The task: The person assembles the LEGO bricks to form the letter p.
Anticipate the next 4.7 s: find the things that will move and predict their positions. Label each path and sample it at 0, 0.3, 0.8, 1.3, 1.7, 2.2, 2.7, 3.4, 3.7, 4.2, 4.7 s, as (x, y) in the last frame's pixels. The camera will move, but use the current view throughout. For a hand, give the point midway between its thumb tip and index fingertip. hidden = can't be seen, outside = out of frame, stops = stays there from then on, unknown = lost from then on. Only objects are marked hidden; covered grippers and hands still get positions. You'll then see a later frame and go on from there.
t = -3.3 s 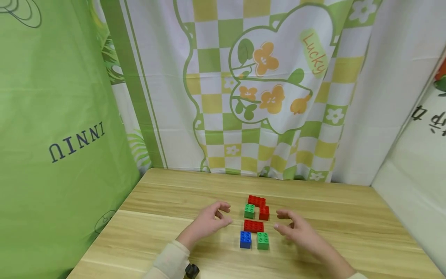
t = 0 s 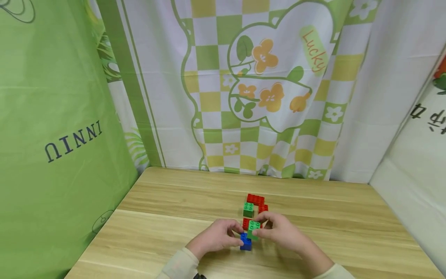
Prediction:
green square brick: (254, 229) (250, 231) (249, 233) (247, 234) stops
right hand: (255, 226) (252, 227) (250, 229) (249, 230) (249, 230) (248, 231) (247, 232) (248, 232) (247, 233) (248, 233) (255, 228)

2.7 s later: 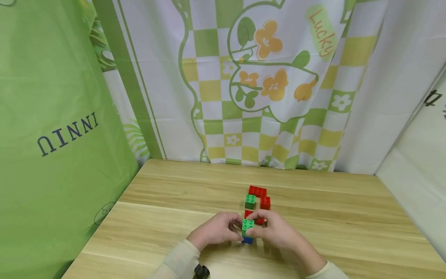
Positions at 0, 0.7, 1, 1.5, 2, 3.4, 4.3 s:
long red brick: (251, 215) (251, 215) (251, 215) (251, 215) (251, 215) (255, 217) (260, 213)
left hand: (247, 232) (246, 229) (245, 226) (248, 226) (247, 226) (247, 226) (248, 222)
right hand: (249, 225) (250, 225) (249, 226) (250, 226) (257, 221) (262, 219) (269, 214)

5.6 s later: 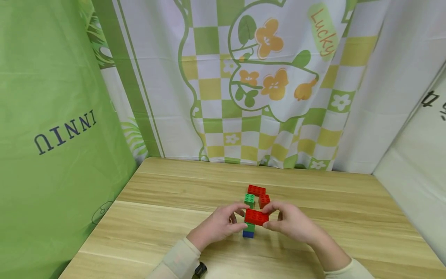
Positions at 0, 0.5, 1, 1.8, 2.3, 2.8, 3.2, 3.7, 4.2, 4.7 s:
right hand: (265, 218) (265, 219) (264, 220) (264, 220) (264, 218) (268, 201) (266, 197) (265, 198) (267, 202) (264, 197)

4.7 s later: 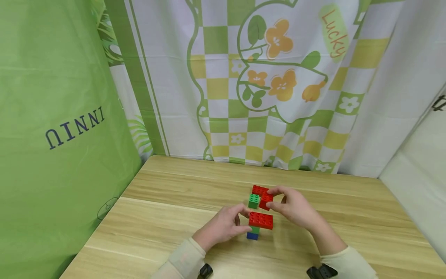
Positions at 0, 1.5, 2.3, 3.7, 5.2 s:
red square brick: (266, 201) (258, 213) (259, 215) (258, 216) (250, 217)
right hand: (269, 198) (261, 211) (261, 211) (259, 213) (257, 197)

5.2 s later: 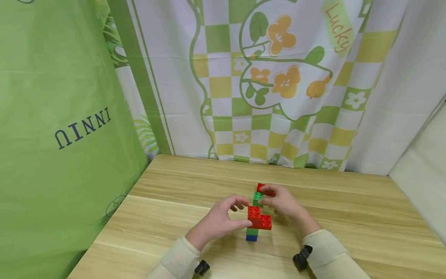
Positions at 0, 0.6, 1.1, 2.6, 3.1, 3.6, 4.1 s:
green square brick: (258, 199) (256, 200) (257, 200) (277, 210) (274, 218) stops
right hand: (261, 195) (260, 197) (261, 199) (281, 208) (279, 215) stops

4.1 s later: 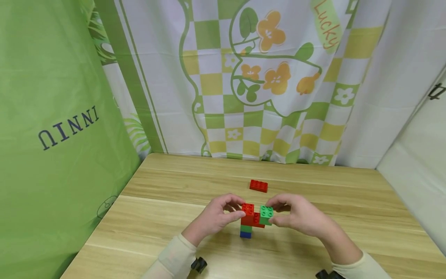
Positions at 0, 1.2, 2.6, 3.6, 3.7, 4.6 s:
long red brick: (259, 186) (259, 186) (258, 188) (262, 193) (261, 194) (254, 206)
right hand: (269, 213) (267, 188) (264, 189) (269, 192) (268, 193) (262, 206)

